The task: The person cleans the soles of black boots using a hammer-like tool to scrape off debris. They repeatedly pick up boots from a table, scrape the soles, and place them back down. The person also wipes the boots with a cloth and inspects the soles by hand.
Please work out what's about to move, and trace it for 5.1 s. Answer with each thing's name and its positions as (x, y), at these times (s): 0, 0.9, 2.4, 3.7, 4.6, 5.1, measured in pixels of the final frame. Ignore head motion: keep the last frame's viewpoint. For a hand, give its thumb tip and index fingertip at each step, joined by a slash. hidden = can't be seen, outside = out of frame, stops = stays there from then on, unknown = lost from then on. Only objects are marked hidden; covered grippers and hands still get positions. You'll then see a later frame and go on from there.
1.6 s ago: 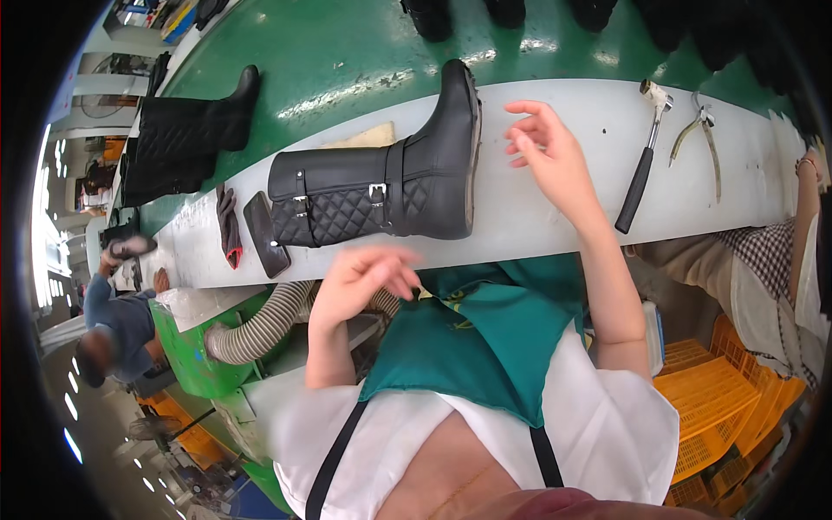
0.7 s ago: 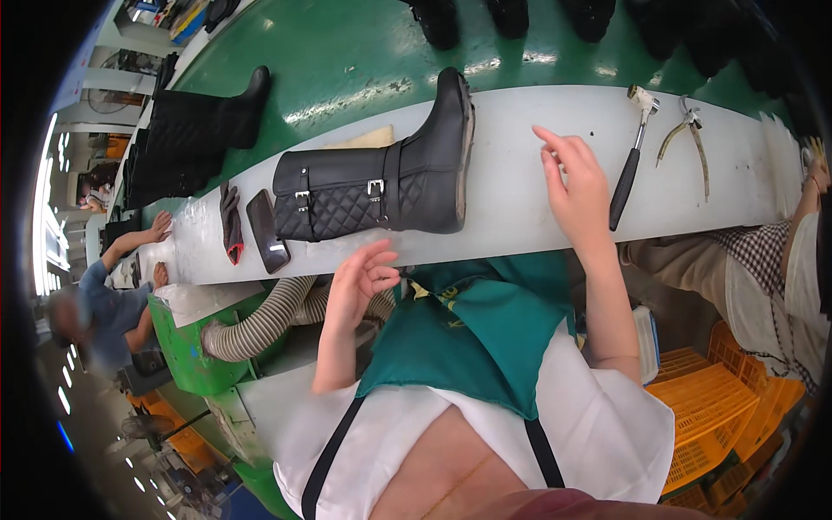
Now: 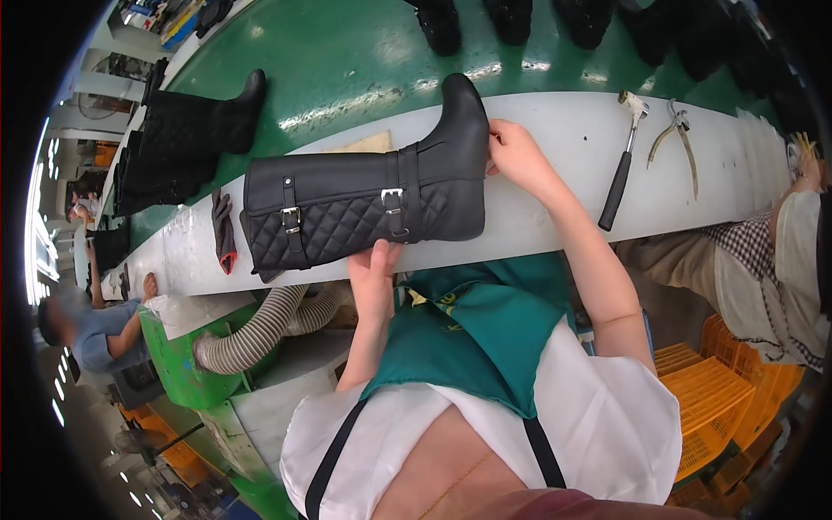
black quilted buckle boot: (377, 192) (319, 31) outside stops
black quilted buckle boot: (202, 122) (202, 122) (250, 139) (521, 209) (391, 116) (393, 96)
left hand: (379, 236)/(373, 218) (352, 43)/(351, 47) (273, 155)/(294, 145) (403, 155)/(412, 115) (410, 155)/(464, 156) (360, 176)/(382, 143)
right hand: (488, 136)/(472, 117) (494, 129)/(491, 93) (385, 95)/(368, 65) (570, 186)/(566, 210) (409, 33)/(391, 59) (401, 43)/(396, 63)

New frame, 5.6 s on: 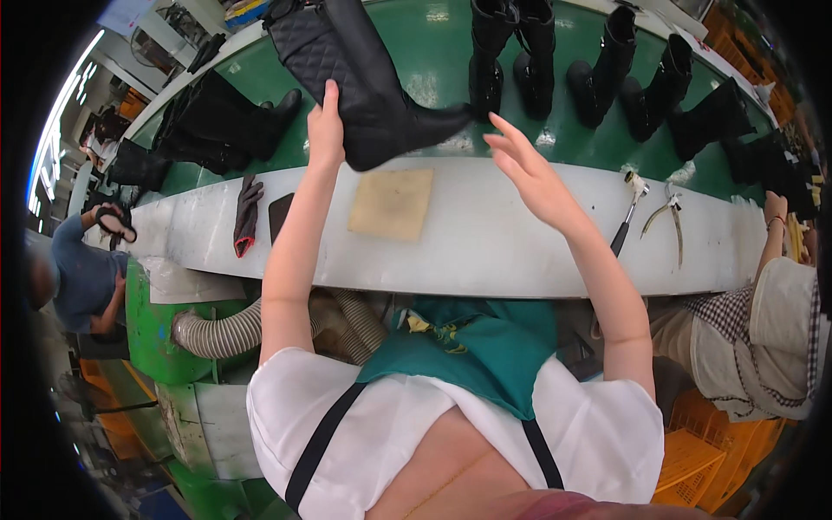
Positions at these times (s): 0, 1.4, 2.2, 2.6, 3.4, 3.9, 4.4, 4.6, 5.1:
black quilted buckle boot: (361, 88) (413, 58) stops
black quilted buckle boot: (241, 114) (259, 110) (580, 214) (561, 250) (406, 142) (445, 140) (436, 159) (361, 217) (299, 111)
left hand: (331, 83)/(346, 85) (241, 103)/(250, 110) (533, 262)/(537, 237) (481, 225)/(473, 187) (449, 186)/(496, 189) (433, 156)/(473, 154) (405, 207)/(420, 189) (363, 233)/(371, 205) (273, 102)/(300, 96)
right hand: (496, 153)/(494, 118) (499, 237)/(489, 210) (584, 145)/(583, 195) (624, 213)/(591, 259) (588, 113)/(542, 87) (551, 153)/(523, 124) (436, 246)/(468, 171) (402, 274)/(399, 221) (498, 228)/(506, 186)

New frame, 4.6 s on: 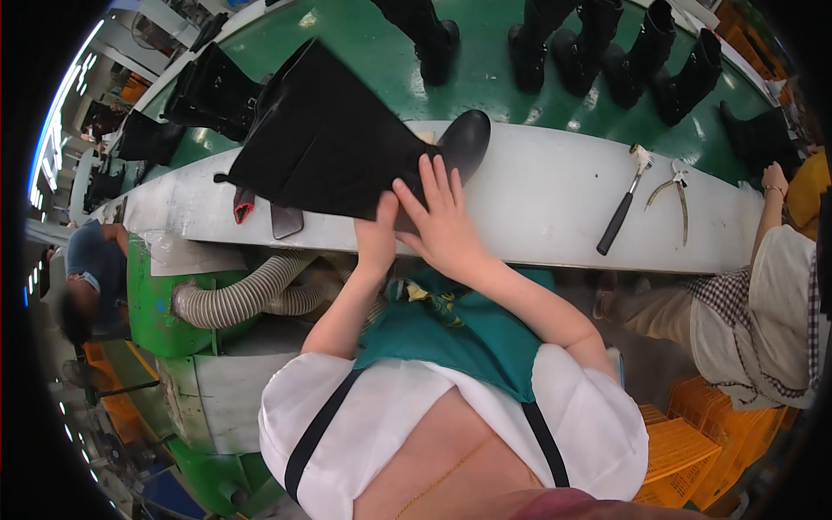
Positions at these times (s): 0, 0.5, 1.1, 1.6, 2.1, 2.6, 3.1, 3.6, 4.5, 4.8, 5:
black quilted buckle boot: (358, 149) (301, 60) (323, 38) (332, 37) stops
black quilted buckle boot: (226, 88) (226, 88) (226, 88) (250, 79) (232, 107) (276, 151) (368, 127) (556, 156) (549, 237) (588, 187) (508, 122)
left hand: (363, 189)/(373, 164) (278, 68)/(305, 63) (355, 59)/(342, 53) (241, 98)/(237, 112) (197, 111)/(214, 105) (326, 96)/(363, 82) (402, 106)/(439, 98) (580, 276)/(611, 263) (486, 202)/(513, 178) (490, 164)/(538, 175) (496, 147)/(549, 160)
right hand: (402, 233)/(400, 177) (501, 189)/(509, 148) (500, 199)/(506, 161) (499, 198)/(506, 163) (499, 197)/(501, 159) (451, 89)/(450, 60) (496, 84)/(486, 78) (599, 90)/(598, 132) (595, 256)/(578, 268) (586, 81)/(582, 145) (537, 42)/(530, 58)

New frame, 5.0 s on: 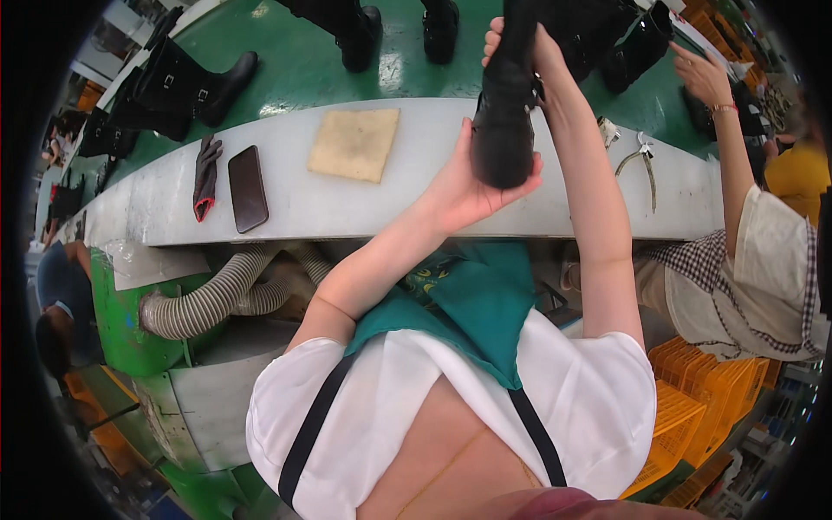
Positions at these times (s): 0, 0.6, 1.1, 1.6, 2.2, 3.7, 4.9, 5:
black quilted buckle boot: (510, 84) (540, 84) (480, 51) (476, 117) (513, 123) (491, 106) (508, 130) (512, 109)
black-handled hammer: (597, 170) (597, 170) (597, 170) (597, 170) (597, 170) (587, 126) (613, 178) (613, 178)
left hand: (469, 121)/(525, 133) (477, 115)/(476, 103) (471, 79)/(450, 46) (435, 130)/(403, 89) (459, 134)/(502, 87) (448, 134)/(479, 87) (445, 158)/(476, 162) (429, 159)/(454, 144)
right hand: (512, 17)/(505, 33) (625, 109)/(572, 72) (578, 79)/(541, 65) (563, 99)/(529, 103) (591, 187)/(611, 174) (609, 168)/(607, 130) (570, 133)/(533, 133) (568, 124)/(539, 120)

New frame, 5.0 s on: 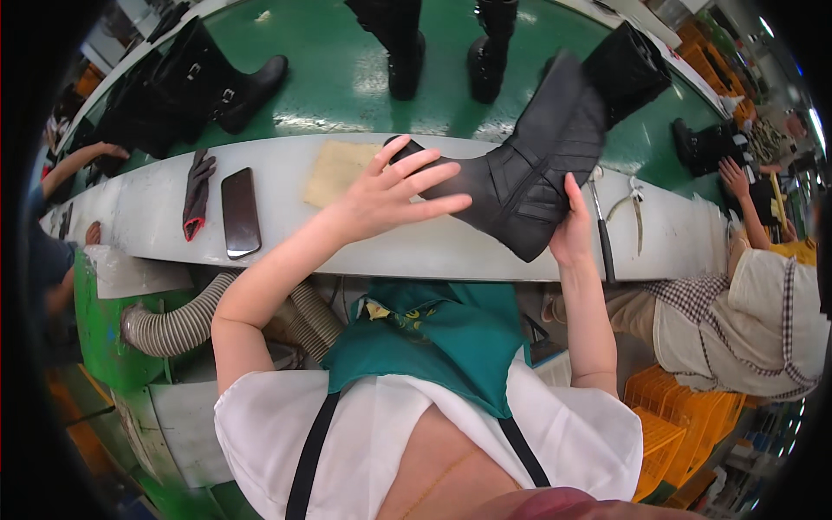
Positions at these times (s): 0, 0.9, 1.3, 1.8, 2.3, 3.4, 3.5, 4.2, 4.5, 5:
black quilted buckle boot: (526, 169) (365, 11) (367, 19) (431, 28) stops
black quilted buckle boot: (214, 81) (214, 81) (214, 81) (227, 72) (271, 94) (578, 230) (580, 229) (574, 283) (576, 266) (524, 132)
left hand: (431, 202)/(460, 191) (349, 46)/(336, 42) (381, 76)/(354, 48) (229, 94)/(219, 117) (228, 94)/(230, 133) (512, 281)/(518, 257) (488, 248)/(496, 246) (473, 195)/(506, 199) (461, 180)/(495, 189) (478, 164)/(520, 175)
right hand: (567, 174)/(538, 166) (357, 155)/(346, 105) (440, 219)/(423, 175) (487, 229)/(471, 200) (498, 209)/(480, 189) (581, 180)/(580, 205) (601, 194)/(605, 220) (584, 217)/(543, 246) (567, 192)/(521, 224) (544, 97)/(506, 86)

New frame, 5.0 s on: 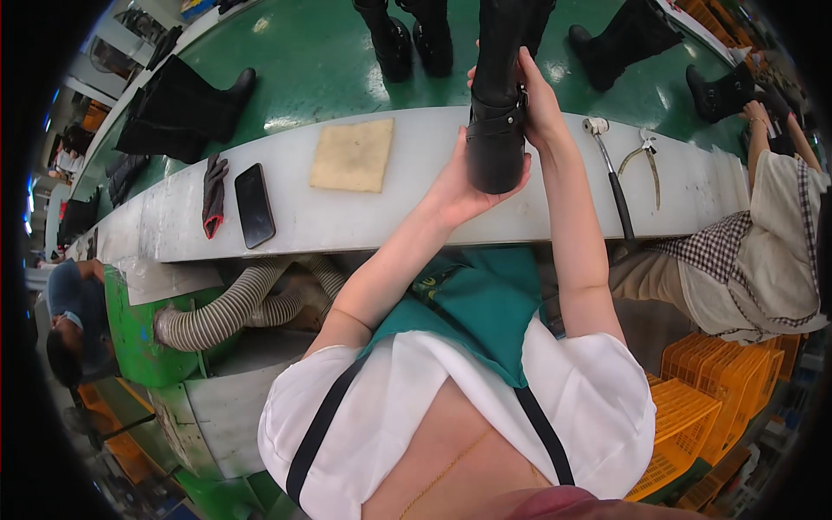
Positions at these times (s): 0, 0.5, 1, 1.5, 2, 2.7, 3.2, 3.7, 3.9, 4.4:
black quilted buckle boot: (499, 84) (567, 149) (529, 103) (622, 112) (618, 36) (633, 37) stops
black quilted buckle boot: (192, 101) (192, 101) (192, 101) (192, 101) (192, 101) (202, 87) (270, 62) (521, 142) (518, 162) (507, 184)
left hand: (468, 127)/(512, 131) (454, 120)/(492, 126) (474, 136)/(473, 106) (478, 152)/(500, 142) (452, 183)/(470, 176) (197, 90)/(175, 110) (218, 54)/(218, 40) (556, 228)/(559, 193) (460, 183)/(454, 151) (427, 164)/(431, 138)
right hand: (523, 52)/(485, 48) (522, 88)/(476, 85) (532, 150)/(506, 119) (647, 117)/(630, 104) (593, 42)/(601, 52) (611, 128)/(613, 105) (485, 113)/(475, 87) (548, 68)/(544, 119) (546, 78)/(541, 137) (575, 156)/(556, 189)

